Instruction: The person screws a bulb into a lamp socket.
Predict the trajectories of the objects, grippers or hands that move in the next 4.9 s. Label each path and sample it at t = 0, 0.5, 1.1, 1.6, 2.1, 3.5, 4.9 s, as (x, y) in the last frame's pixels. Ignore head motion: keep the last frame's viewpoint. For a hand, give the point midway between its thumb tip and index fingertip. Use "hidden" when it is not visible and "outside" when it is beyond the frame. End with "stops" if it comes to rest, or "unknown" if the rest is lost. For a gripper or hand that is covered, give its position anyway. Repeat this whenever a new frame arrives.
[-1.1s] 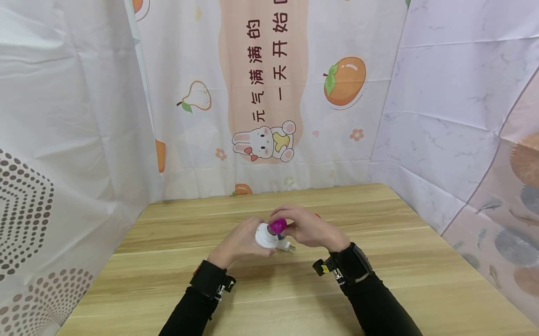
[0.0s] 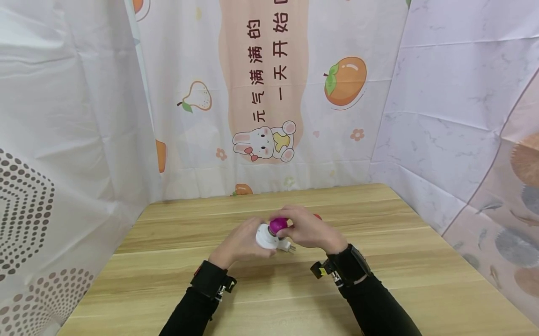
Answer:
purple light bulb: (277, 225) (278, 224) (277, 222) (271, 216) (266, 210) (256, 218) (250, 241)
white round lamp socket: (265, 238) (266, 238) (265, 237) (264, 231) (264, 229) (257, 234) (251, 256)
left hand: (277, 241) (277, 242) (277, 241) (278, 233) (277, 227) (268, 234) (258, 263)
right hand: (276, 229) (276, 227) (274, 223) (276, 225) (273, 232) (261, 240) (258, 268)

